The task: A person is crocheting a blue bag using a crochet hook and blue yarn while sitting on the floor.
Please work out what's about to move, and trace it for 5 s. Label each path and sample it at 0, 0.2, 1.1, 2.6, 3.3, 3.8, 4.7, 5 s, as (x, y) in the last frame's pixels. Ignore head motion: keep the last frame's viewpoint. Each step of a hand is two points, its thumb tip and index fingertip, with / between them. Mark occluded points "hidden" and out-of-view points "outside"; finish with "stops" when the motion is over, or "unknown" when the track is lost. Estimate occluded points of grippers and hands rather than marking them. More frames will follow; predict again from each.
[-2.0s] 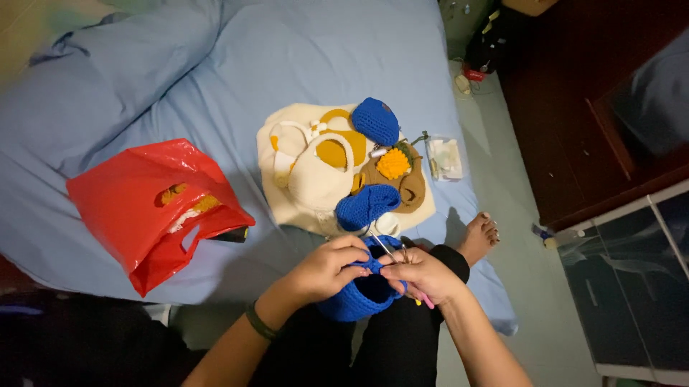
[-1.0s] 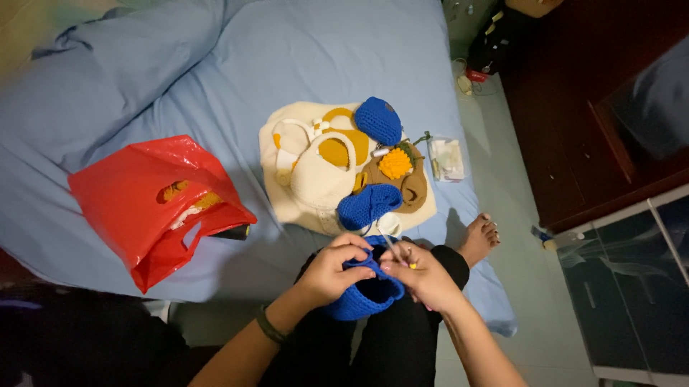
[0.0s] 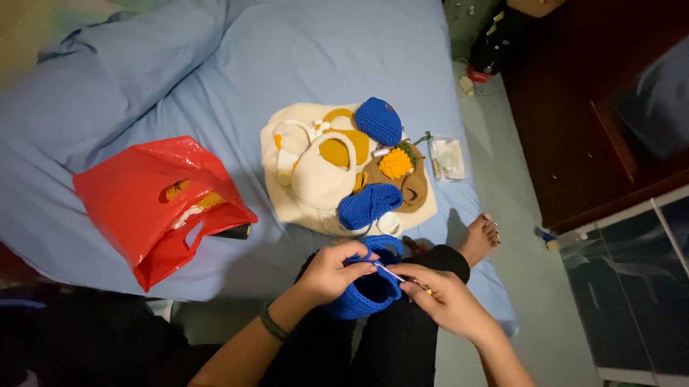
pink-handled crochet hook: (413, 285) (416, 287) (411, 278) (414, 264) (437, 290) (424, 284) (410, 272) (410, 274)
yellow-handled crochet hook: (427, 290) (427, 294) hidden (414, 263) (443, 286) (429, 285) (412, 267) (414, 266)
left hand: (371, 269)/(372, 261) (372, 270)/(372, 262) (376, 271)/(370, 262) (374, 276)/(376, 271) (370, 267)/(374, 254) (361, 263)/(374, 253) (360, 255)/(367, 253) (330, 231)/(340, 229)
right hand: (405, 288)/(389, 269) (408, 290)/(386, 264) (397, 273)/(385, 258) (386, 259)/(391, 270) (423, 274)/(409, 254) (402, 282)/(393, 263) (380, 277)/(378, 268) (384, 278)/(381, 271)

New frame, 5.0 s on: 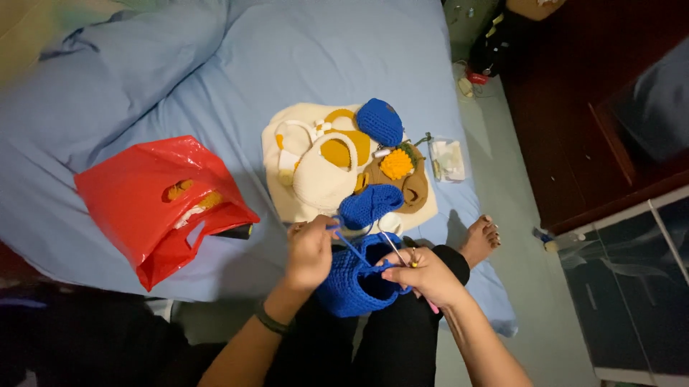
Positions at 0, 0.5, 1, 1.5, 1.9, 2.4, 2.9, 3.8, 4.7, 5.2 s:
blue crocheted bag in progress: (361, 282) (361, 281) (377, 279) (376, 285) (374, 286) (367, 287) (362, 285) (366, 281) (369, 277) (368, 273)
pink-handled crochet hook: (411, 273) (409, 271) (421, 272) (419, 289) (418, 289) (422, 288) (423, 283) (426, 276) (407, 276) (441, 272)
yellow-handled crochet hook: (415, 264) (412, 264) (421, 276) (430, 289) (424, 287) (428, 290) (431, 283) (430, 276) (407, 279) (421, 276)
left hand: (332, 230)/(341, 227) (327, 242)/(316, 242) (375, 274)/(377, 265) (376, 274)/(379, 273) (374, 275)/(378, 273) (369, 271)/(376, 272) (367, 257)/(370, 250) (374, 268)/(376, 255) (372, 257)/(371, 267) (365, 266)/(379, 248)
right hand: (385, 276)/(382, 270) (388, 275)/(381, 264) (411, 253)/(396, 244) (415, 292)/(390, 262) (416, 293)/(384, 261) (418, 294)/(387, 264) (405, 289)/(391, 252) (400, 279)/(395, 264) (383, 272)/(384, 265) (435, 252)/(438, 253)

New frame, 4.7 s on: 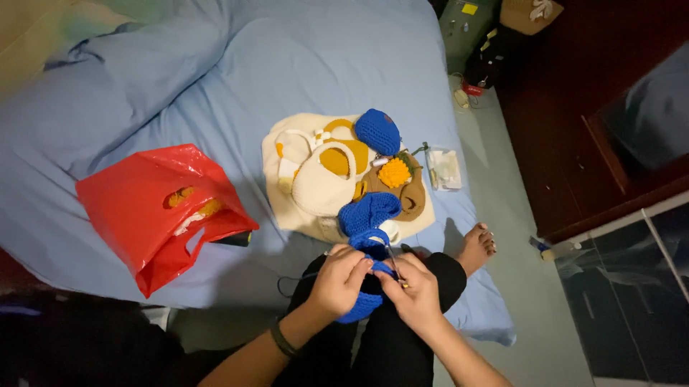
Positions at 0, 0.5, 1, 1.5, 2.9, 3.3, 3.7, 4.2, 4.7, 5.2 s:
blue crocheted bag in progress: (366, 283) (365, 279) (338, 274) (318, 278) (327, 267) (327, 276) (330, 296) (336, 303) (337, 294) (341, 299)
pink-handled crochet hook: (404, 282) (437, 278) (424, 264) (387, 245) (395, 276) (390, 334) (385, 312) (376, 292) (383, 291) (382, 293)
yellow-handled crochet hook: (404, 284) (417, 281) (429, 278) (400, 256) (389, 263) stops
left hand: (369, 263)/(368, 273) (362, 272)/(376, 254) (324, 279)/(332, 267) (292, 297)/(302, 284) (305, 282)/(319, 255) (320, 270)/(326, 257) (325, 288)/(331, 281) (332, 293)/(332, 280) (341, 280)/(338, 270) (337, 278)/(335, 281)
right hand: (380, 277)/(380, 270) (431, 258)/(434, 259) (429, 251)/(417, 247) (403, 232)/(397, 231) (398, 262)/(387, 259) (388, 329)/(382, 324) (362, 306)/(365, 283) (352, 284)/(365, 296) (358, 297)/(366, 268) (355, 294)/(358, 288)

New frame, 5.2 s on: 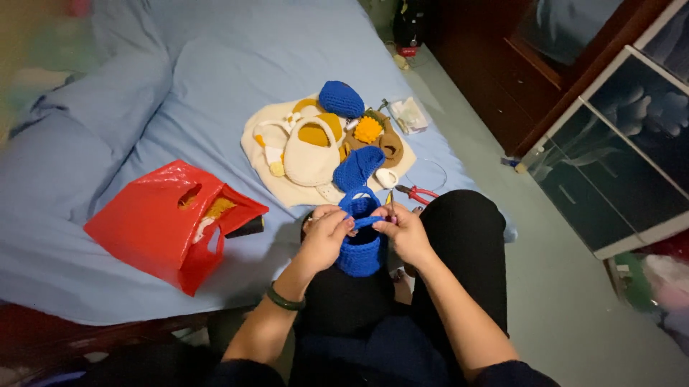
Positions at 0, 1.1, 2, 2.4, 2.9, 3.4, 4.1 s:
blue crocheted bag in progress: (361, 236) (358, 240) (373, 242) (373, 243) (375, 246) (373, 246) (368, 250)
pink-handled crochet hook: (393, 216) (392, 220) (402, 248) (400, 251) (401, 250) (394, 244) (382, 250)
left hand: (351, 220)/(350, 225) (353, 221)/(354, 223) (364, 241)/(376, 225) (372, 234)/(378, 231) (374, 238)/(373, 249) (368, 224)/(369, 239) (362, 217)/(364, 224)
right hand: (371, 226)/(371, 220) (368, 226)/(370, 220) (405, 252)/(392, 230) (401, 259)/(382, 231) (412, 261)/(383, 232) (383, 251)/(382, 223) (375, 257)/(362, 248)

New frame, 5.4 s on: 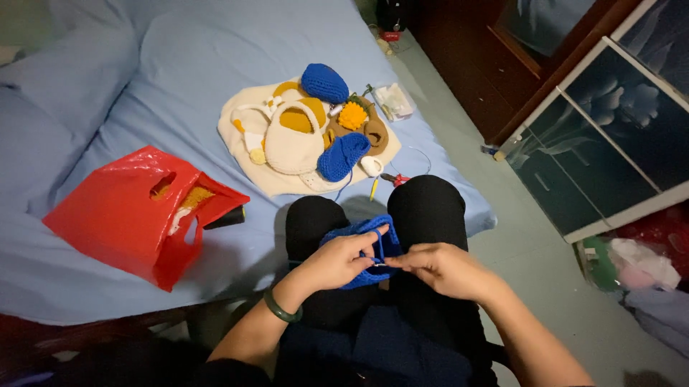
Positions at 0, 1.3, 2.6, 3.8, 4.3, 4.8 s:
blue crocheted bag in progress: (364, 254) (384, 254) (382, 255) (376, 267) stops
pink-handled crochet hook: (403, 266) (404, 279) (401, 280) (405, 280) (401, 276) (400, 275)
left hand: (371, 261)/(385, 235) (379, 242)/(378, 249) (382, 246)/(380, 258) (380, 247)/(393, 249) (378, 244)/(389, 254) (380, 246)/(386, 258)
right hand: (411, 269)/(391, 266) (407, 279)/(392, 255) (399, 284)/(394, 260) (404, 283)/(413, 261) (401, 284)/(404, 264) (400, 283)/(391, 262)

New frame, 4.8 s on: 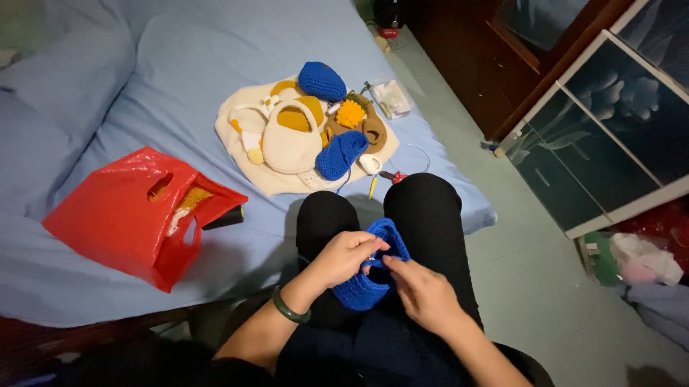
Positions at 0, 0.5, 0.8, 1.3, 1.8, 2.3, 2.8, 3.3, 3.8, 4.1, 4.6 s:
pink-handled crochet hook: (398, 273) (404, 259) (403, 258) (402, 253) (400, 255) (401, 258) (400, 268) (403, 266) (410, 267) (408, 270) (400, 256)
left hand: (378, 244)/(384, 256) (374, 256)/(371, 249) (368, 251)/(376, 254) (366, 241)/(371, 252) (359, 243)/(371, 240) (359, 253)/(377, 250) (364, 250)/(382, 243) (367, 255)/(379, 249) (374, 262)/(377, 255) (373, 262)/(380, 255) (368, 253)/(379, 244)
right hand: (398, 281)/(389, 260) (411, 263)/(388, 242) (406, 260)/(384, 245) (405, 252)/(381, 241) (403, 251)/(379, 243) (403, 260)/(381, 248) (402, 264)/(372, 257) (405, 267)/(378, 264) (406, 272)/(386, 271) (410, 272)/(385, 270) (402, 254)/(383, 242)

